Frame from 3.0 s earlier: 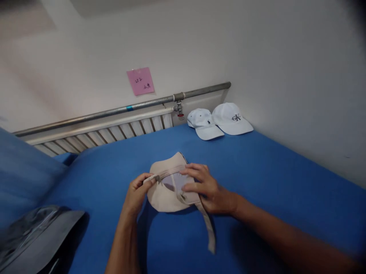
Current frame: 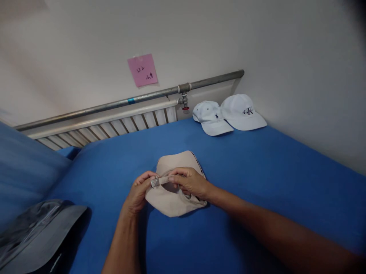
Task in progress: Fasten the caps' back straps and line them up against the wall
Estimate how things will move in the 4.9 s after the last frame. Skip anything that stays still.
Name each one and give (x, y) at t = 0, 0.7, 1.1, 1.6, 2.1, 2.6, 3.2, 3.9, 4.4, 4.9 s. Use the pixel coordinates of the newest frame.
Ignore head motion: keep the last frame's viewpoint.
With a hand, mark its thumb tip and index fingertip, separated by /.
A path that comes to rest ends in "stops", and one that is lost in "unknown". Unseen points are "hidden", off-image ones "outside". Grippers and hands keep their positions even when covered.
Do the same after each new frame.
beige baseball cap: (174, 187) (176, 188) (176, 188) (177, 189) (177, 190) (179, 193) stops
left hand: (157, 176)/(157, 179) (159, 177)/(160, 179) (161, 178)/(160, 180) (163, 180)/(161, 181) (165, 181)/(162, 181) (166, 181)/(165, 184) (163, 190)/(158, 195) (165, 198)/(159, 200) (166, 199)/(159, 200) (167, 201)/(165, 197)
right hand: (168, 177)/(168, 180) (169, 180)/(172, 185) (171, 181)/(170, 183) (169, 182)/(170, 185) (168, 182)/(170, 186) (167, 189)/(171, 186) (169, 190)/(171, 188) (168, 197)/(173, 199) (168, 195)/(175, 198) (170, 194)/(173, 196)

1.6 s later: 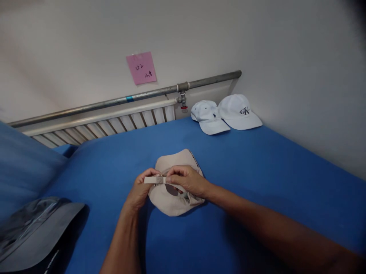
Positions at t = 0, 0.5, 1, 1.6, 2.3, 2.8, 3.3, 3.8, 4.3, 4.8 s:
beige baseball cap: (174, 186) (175, 187) (176, 189) (179, 190) (178, 192) (177, 193) (178, 190) stops
left hand: (161, 177)/(159, 178) (163, 178)/(160, 178) (164, 178)/(163, 181) (160, 186)/(156, 191) (163, 194)/(157, 196) (164, 194)/(157, 196) (165, 197)/(163, 193) (162, 192)/(163, 184) (163, 183)/(161, 178) (168, 186)/(164, 182)
right hand: (166, 179)/(168, 182) (166, 179)/(168, 183) (165, 185)/(168, 182) (167, 187)/(169, 185) (166, 193)/(171, 195) (166, 191)/(172, 194) (168, 190)/(171, 192) (178, 193)/(169, 180) (171, 194)/(161, 183) (170, 191)/(172, 189)

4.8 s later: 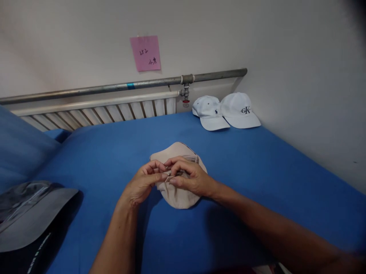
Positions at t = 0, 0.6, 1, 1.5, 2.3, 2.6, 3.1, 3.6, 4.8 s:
left hand: (168, 175)/(164, 171) (169, 175)/(164, 171) (171, 176)/(165, 172) (168, 173)/(162, 171) (167, 174)/(161, 171) (168, 174)/(160, 171) (168, 174)/(156, 172) (163, 176)/(159, 173) (168, 177)/(167, 179)
right hand: (171, 180)/(172, 178) (173, 178)/(178, 179) (177, 178)/(180, 181) (171, 176)/(174, 176) (171, 177)/(172, 177) (172, 174)/(173, 177) (176, 174)/(175, 176) (174, 177)/(175, 177) (183, 178)/(180, 176)

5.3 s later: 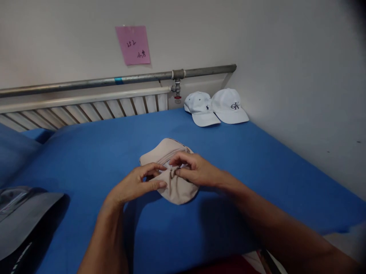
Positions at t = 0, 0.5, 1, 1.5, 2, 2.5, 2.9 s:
left hand: (165, 182)/(168, 171) (169, 189)/(177, 178) (167, 175)/(166, 170) (169, 177)/(169, 169) (171, 183)/(167, 187) (175, 183)/(167, 190) (172, 182)/(164, 191)
right hand: (177, 172)/(170, 168) (183, 176)/(175, 177) (183, 176)/(177, 178) (184, 163)/(183, 161) (179, 175)/(177, 171) (179, 177)/(175, 171) (179, 178)/(173, 171)

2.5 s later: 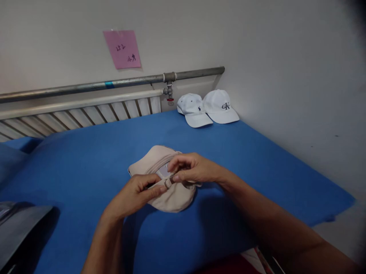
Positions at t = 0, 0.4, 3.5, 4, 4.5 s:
beige baseball cap: (166, 178) (165, 179) (137, 210) (139, 200) (146, 180)
right hand: (172, 181)/(169, 174) (173, 182)/(167, 175) (168, 181)/(166, 182) (169, 177)/(165, 176) (169, 167)/(169, 166)

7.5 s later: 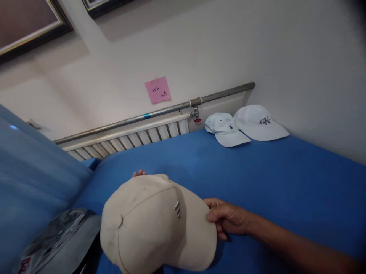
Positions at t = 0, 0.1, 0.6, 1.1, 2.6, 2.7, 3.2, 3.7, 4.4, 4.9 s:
beige baseball cap: (156, 224) (157, 219) (180, 165) (195, 131) (199, 137) stops
gray cap with red logo: (60, 243) (60, 243) (60, 243) (60, 243) (60, 243) (60, 243) (60, 243) (65, 231) (177, 184) (178, 205)
right hand: (208, 219)/(200, 216) (207, 216)/(199, 212) (209, 175)/(209, 175) (206, 142)/(208, 142) (211, 168)/(209, 164) (207, 176)/(203, 175) (199, 193)/(195, 194) (199, 193)/(196, 195) (212, 173)/(209, 168) (207, 178)/(206, 170)

